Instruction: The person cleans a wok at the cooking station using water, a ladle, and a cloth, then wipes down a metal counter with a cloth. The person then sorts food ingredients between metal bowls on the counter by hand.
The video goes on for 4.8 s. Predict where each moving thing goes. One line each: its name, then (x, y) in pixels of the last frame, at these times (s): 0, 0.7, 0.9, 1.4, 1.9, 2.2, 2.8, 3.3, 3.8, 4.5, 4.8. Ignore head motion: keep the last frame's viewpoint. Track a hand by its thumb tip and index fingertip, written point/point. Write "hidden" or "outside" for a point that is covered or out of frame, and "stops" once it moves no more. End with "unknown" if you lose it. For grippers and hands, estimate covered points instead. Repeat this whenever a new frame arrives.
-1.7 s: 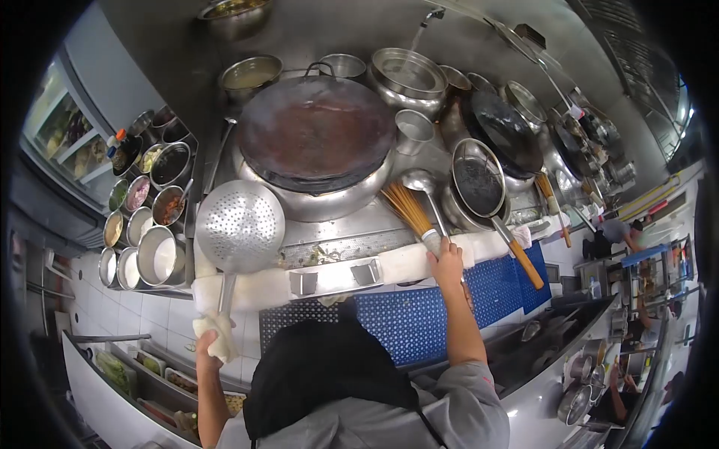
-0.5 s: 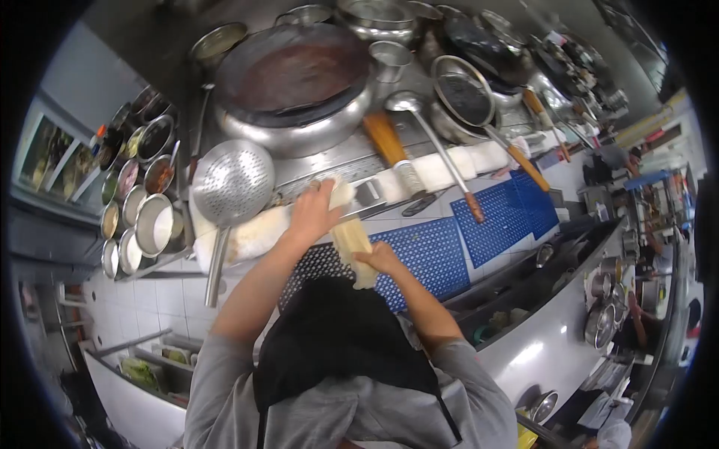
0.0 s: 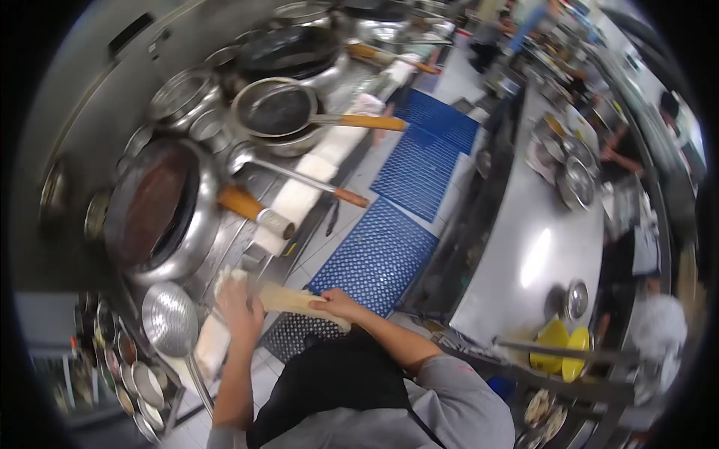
beige towel: (292, 301) (290, 325) (280, 320) (279, 314) (274, 297) stops
pale green wiping cloth: hidden hidden hidden hidden (476, 255) (476, 255) (421, 234) (431, 253) (450, 271) (520, 247) (529, 188)
left hand: (254, 298)/(242, 279) (287, 306)/(300, 303) (284, 307)/(296, 316) (288, 318)/(289, 316) (297, 330)/(298, 326) (318, 317)/(316, 316) (389, 262)/(393, 255) (428, 239)/(432, 235) (473, 245)/(463, 243) (408, 270)/(411, 262) (372, 266)/(371, 262)
right hand: (311, 305)/(321, 307) (286, 315)/(286, 304) (287, 333)/(280, 316) (313, 332)/(315, 333) (392, 280)/(391, 282) (451, 245)/(461, 246) (429, 237)/(428, 240) (431, 256)/(438, 250) (466, 267)/(462, 264) (518, 229)/(539, 241) (526, 175)/(538, 177)

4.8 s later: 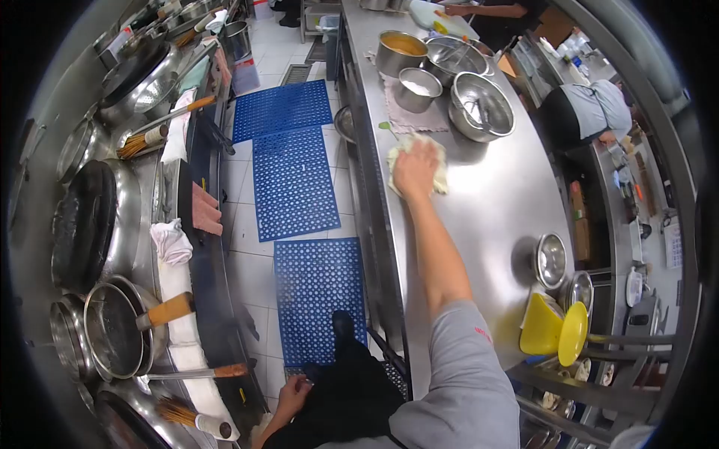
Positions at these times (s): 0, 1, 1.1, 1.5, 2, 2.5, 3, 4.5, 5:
long steel ladle with wooden handle: (185, 374) (185, 374) (185, 374) (181, 374) (178, 379) (182, 389) (182, 389) (182, 389) (167, 382)
pale green wiping cloth: (417, 165) (409, 271) (414, 313) (425, 382) (419, 290) (339, 244) (403, 256) stops
steel bowl of yellow slices: hidden hidden hidden hidden hidden hidden (434, 330) (359, 313) (474, 298)
steel bowl of potato chunks: hidden hidden hidden hidden hidden hidden hidden (350, 320) (463, 310)
left hand: (308, 386)/(304, 377) (292, 407)/(289, 396) (277, 399)/(272, 384) (264, 384)/(253, 370) (244, 397)/(242, 387) (268, 409)/(267, 398) (305, 431)/(303, 424) (289, 432)/(287, 424) (223, 418)/(228, 411)
right hand: (402, 154)/(421, 141) (400, 288)/(403, 259) (405, 331)/(409, 306) (411, 400)/(433, 381) (395, 295)/(415, 263) (325, 247)/(338, 240) (394, 307)/(386, 309) (364, 338)/(363, 339) (467, 329)/(465, 331)

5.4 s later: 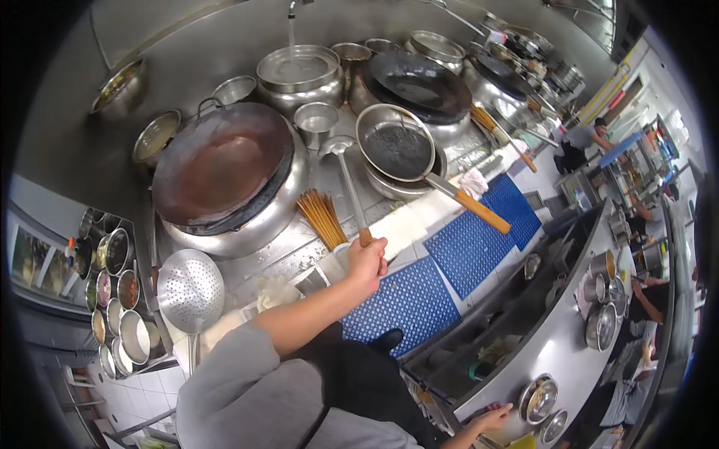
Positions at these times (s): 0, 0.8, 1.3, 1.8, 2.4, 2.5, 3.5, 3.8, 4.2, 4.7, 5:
long steel ladle with wooden handle: (353, 196) (319, 82) (305, 40) (315, 54) (330, 98) (361, 163) (446, 253) (483, 259) hidden hidden hidden
steel bowl of yellow slices: (541, 400) (541, 400) (541, 400) (541, 400) (541, 400) (541, 400) (541, 400) (550, 385) (560, 368) (570, 396) (536, 407)
left hand: (386, 241)/(378, 243) (337, 138)/(334, 126) (315, 66)/(313, 68) (339, 107)/(337, 105) (353, 169)/(343, 161) (383, 240)/(375, 231) (415, 288)/(420, 271) (490, 336)/(495, 330) (576, 317)/(579, 317) (568, 340)/(573, 342) (553, 363)/(560, 371)
right hand: (512, 404)/(504, 404) (509, 397)/(501, 402) (509, 395)/(503, 400) (507, 394)/(503, 400) (507, 394)/(499, 403) (507, 394)/(500, 402) (521, 410)/(514, 405) (535, 398)/(532, 397) (551, 385)/(540, 390) (561, 411)/(558, 410) (527, 421)/(524, 421)

